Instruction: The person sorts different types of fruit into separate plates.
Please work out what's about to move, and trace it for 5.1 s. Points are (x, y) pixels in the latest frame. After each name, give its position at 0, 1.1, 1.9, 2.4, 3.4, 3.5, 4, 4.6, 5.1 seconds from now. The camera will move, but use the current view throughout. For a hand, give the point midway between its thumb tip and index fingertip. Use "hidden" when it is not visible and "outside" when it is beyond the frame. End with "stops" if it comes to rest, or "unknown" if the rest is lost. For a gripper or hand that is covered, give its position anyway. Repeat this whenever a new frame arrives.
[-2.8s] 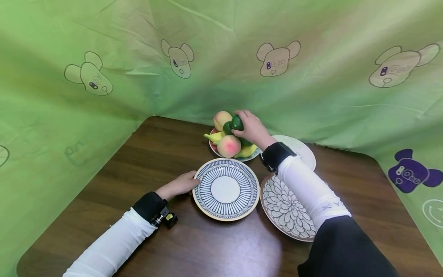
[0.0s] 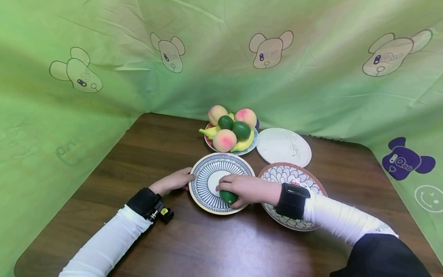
right hand: (225, 203) (224, 203) (224, 204) (224, 204) (235, 156) (237, 152) (245, 136) (245, 129) (241, 129)

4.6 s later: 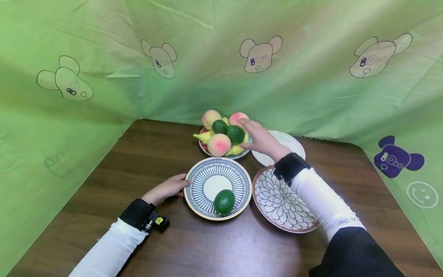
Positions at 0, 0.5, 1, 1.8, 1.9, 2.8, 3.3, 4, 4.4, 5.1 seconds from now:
green avocado: (235, 134) (235, 134) (235, 134) (234, 134) (233, 134) (236, 134) (239, 135) (237, 149) (236, 160) (233, 183)
right hand: (239, 132) (235, 132) (232, 133) (231, 133) (232, 133) (235, 134) (239, 134) (234, 151) (232, 162) (231, 187)

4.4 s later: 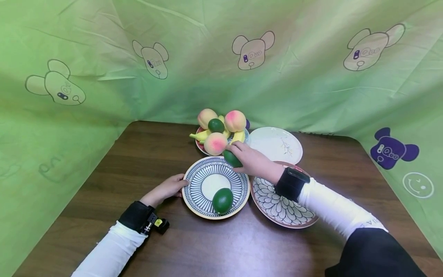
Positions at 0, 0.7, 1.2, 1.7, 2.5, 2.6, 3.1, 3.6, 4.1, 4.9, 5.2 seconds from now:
green avocado: (233, 158) (230, 181) stops
right hand: (229, 161) (228, 186) (228, 188) (228, 187) (218, 131) (217, 120) (212, 113) (211, 119) (211, 123) stops

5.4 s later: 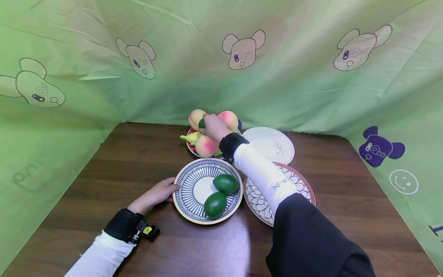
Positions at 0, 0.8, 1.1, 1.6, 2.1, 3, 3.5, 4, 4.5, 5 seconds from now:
green avocado: (203, 123) (199, 119) (198, 119) (199, 123) (203, 140) (196, 183) (198, 189) (197, 190) (194, 197) (197, 194)
right hand: (200, 125) (195, 118) (192, 118) (193, 121) (196, 140) (189, 187) (193, 196) (191, 195) (189, 202) (207, 185)

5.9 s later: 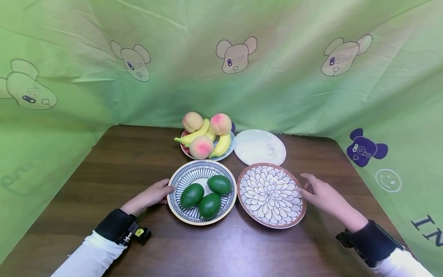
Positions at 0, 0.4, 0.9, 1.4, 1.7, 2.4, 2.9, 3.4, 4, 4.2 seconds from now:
pink-yellow peach: (201, 148) (201, 148) (201, 148) (201, 148) (201, 148) (205, 148) (207, 148) (206, 148) (212, 146) (218, 143)
left hand: (173, 190) (172, 189) (155, 185) (176, 140) (198, 139) (210, 150) (212, 153) (211, 152) (218, 149) (223, 145)
right hand: (302, 186) (304, 197) stops

